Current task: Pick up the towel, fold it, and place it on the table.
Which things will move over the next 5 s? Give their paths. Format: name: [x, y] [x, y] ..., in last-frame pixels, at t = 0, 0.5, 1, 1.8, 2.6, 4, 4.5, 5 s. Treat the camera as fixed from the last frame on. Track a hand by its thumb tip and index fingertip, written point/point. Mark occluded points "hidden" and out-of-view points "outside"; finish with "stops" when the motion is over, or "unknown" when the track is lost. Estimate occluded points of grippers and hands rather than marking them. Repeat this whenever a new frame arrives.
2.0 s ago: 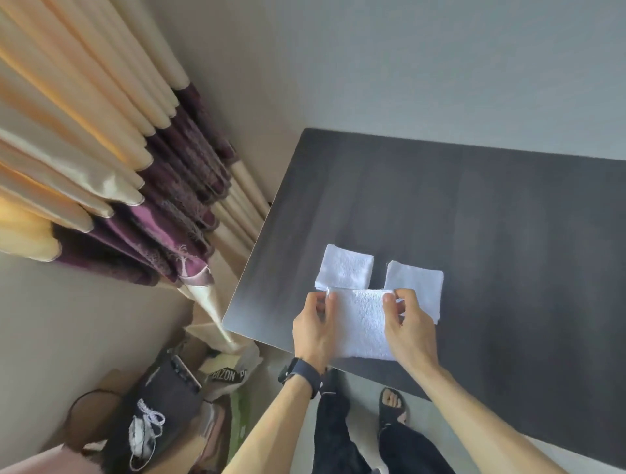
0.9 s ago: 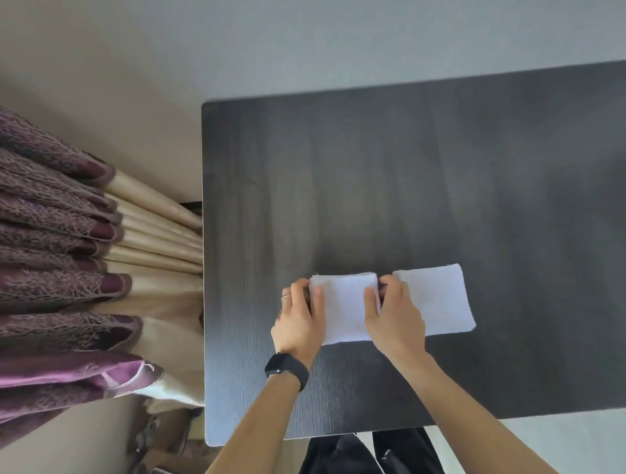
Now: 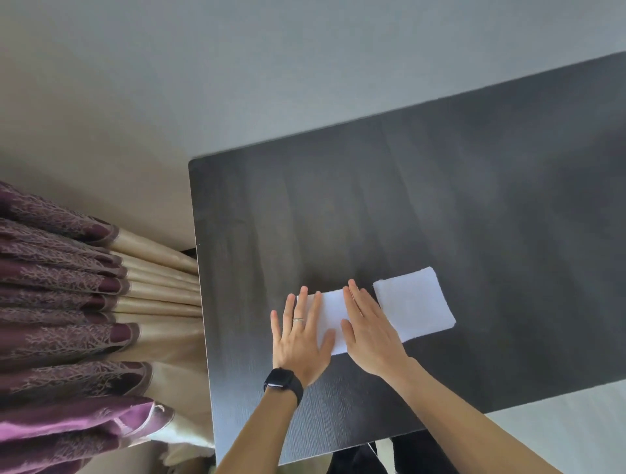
left hand: [329, 330]/[314, 295] [583, 362]/[598, 328] unknown
right hand: [342, 316]/[347, 286] outside unknown

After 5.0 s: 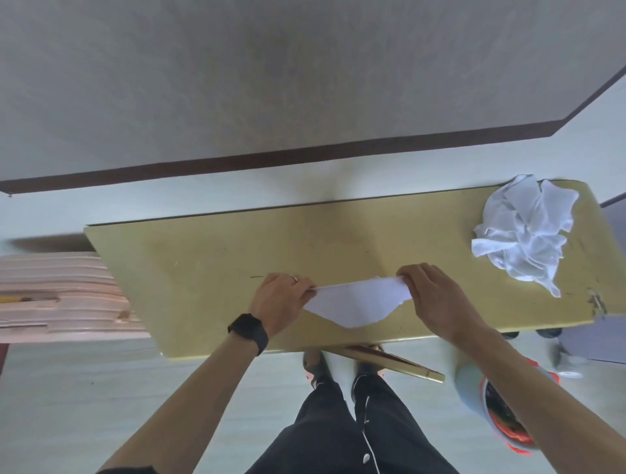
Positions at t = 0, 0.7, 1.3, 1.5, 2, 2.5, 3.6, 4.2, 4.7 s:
small white towel: [357, 301] [333, 208] [341, 306] [340, 301] [341, 292] [340, 291] [326, 273] [325, 286] [328, 306]
left hand: [312, 288]/[309, 291] [280, 220]/[281, 226] [296, 357]/[300, 351] [300, 312]/[299, 312] [295, 274]/[295, 272] [293, 270]/[295, 270] [297, 301]/[294, 302] [314, 344]/[315, 318] [309, 347]/[312, 346]
right hand: [415, 290]/[401, 278] [414, 243]/[394, 217] [410, 356]/[391, 344] [396, 320]/[392, 319] [384, 266]/[380, 264] [380, 264]/[378, 265] [331, 260]/[333, 246] [345, 342]/[341, 314] [355, 343]/[348, 339]

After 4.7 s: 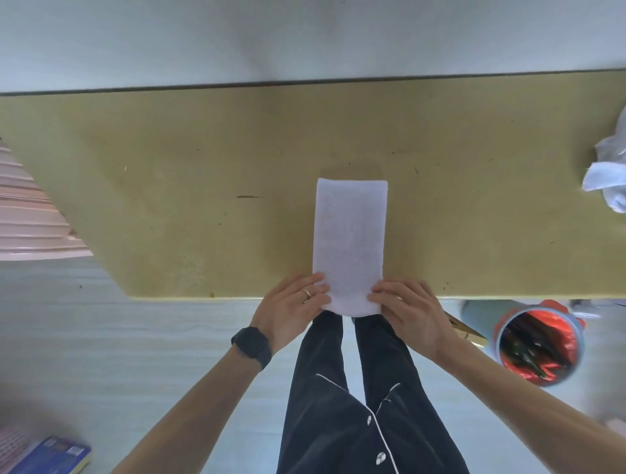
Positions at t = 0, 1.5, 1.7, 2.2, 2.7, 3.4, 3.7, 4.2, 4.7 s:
small white towel: [349, 246] [351, 210] [351, 209] [353, 218] [349, 253] [330, 225] outside hidden hidden
left hand: [319, 300]/[323, 299] [326, 175]/[316, 186] [325, 195]/[309, 181] [343, 222]/[338, 185] [322, 235]/[299, 232] [294, 232]/[288, 224] outside unknown
right hand: [383, 300]/[373, 294] [387, 178]/[390, 190] [387, 197]/[400, 192] [368, 223]/[380, 191] [370, 237]/[398, 230] [371, 214]/[370, 214] [108, 184]/[106, 196] unknown

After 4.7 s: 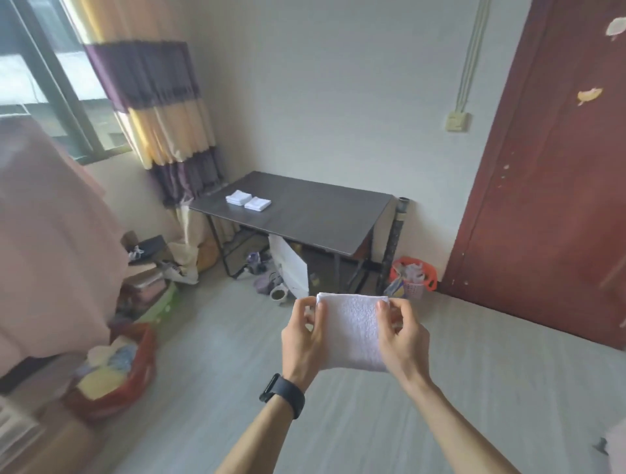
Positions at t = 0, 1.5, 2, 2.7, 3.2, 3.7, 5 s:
small white towel: [353, 332] [192, 184] [222, 176] [248, 182] [251, 186] [253, 186] [246, 180]
left hand: [323, 302]/[324, 308] [189, 186]/[191, 190] [223, 182]/[224, 184] [249, 191]/[249, 194] [252, 194]/[250, 197] [254, 199]/[258, 197] [272, 188]/[282, 187]
right hand: [381, 304]/[380, 310] [213, 186]/[213, 191] [240, 185]/[240, 188] [263, 192]/[263, 196] [265, 198]/[265, 201] [260, 197]/[267, 200] [273, 193]/[280, 192]

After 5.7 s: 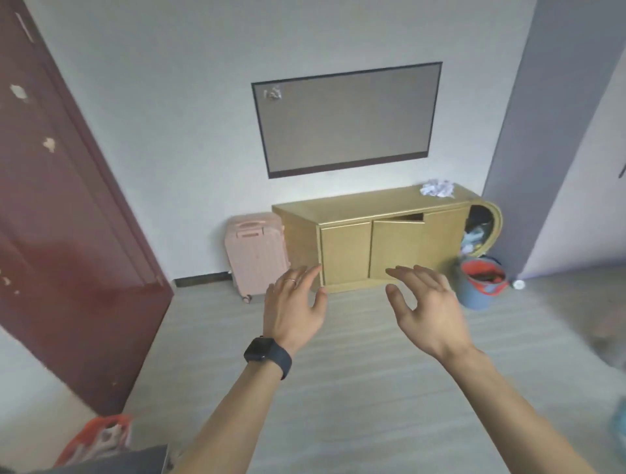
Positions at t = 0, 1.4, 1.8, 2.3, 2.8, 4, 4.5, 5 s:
small white towel: hidden hidden hidden [435, 174] [433, 182] [384, 162] [378, 158] [385, 193]
left hand: [320, 289]/[318, 269] [407, 163]/[406, 157] [403, 168]/[401, 164] [404, 185]/[402, 183] [401, 199]/[396, 196] [368, 161]/[368, 164] [364, 161]/[363, 164] [372, 209]/[373, 205]
right hand: [393, 288]/[387, 274] [440, 162]/[440, 158] [433, 171]/[433, 169] [431, 180]/[432, 180] [430, 185]/[430, 187] [398, 161]/[396, 164] [395, 161]/[394, 160] [405, 199]/[405, 201]

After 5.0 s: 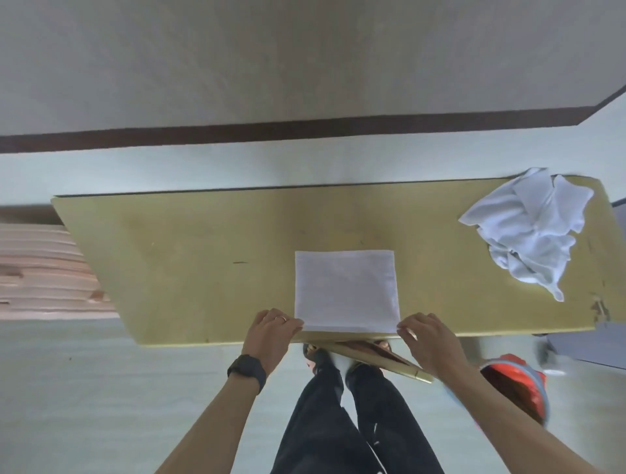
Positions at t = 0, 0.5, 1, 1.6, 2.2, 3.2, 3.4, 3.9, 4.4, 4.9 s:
small white towel: [347, 291] [346, 279] [346, 277] [346, 275] [338, 279] [339, 290] [340, 295] [340, 269] stops
left hand: [290, 345]/[296, 333] [299, 263]/[298, 262] [297, 255]/[299, 253] [298, 252]/[298, 252] [291, 274]/[290, 279] [309, 332]/[321, 333] [312, 340]/[322, 337] [320, 257]/[320, 260] [316, 245]/[315, 253] [318, 255]/[305, 249]
right hand: [401, 328]/[398, 327] [396, 264]/[395, 266] [392, 253]/[389, 254] [391, 253]/[391, 255] [365, 270]/[370, 265] [374, 341]/[359, 332] [370, 340]/[360, 337] [366, 254]/[362, 260] [362, 246]/[363, 253] [367, 254]/[377, 255]

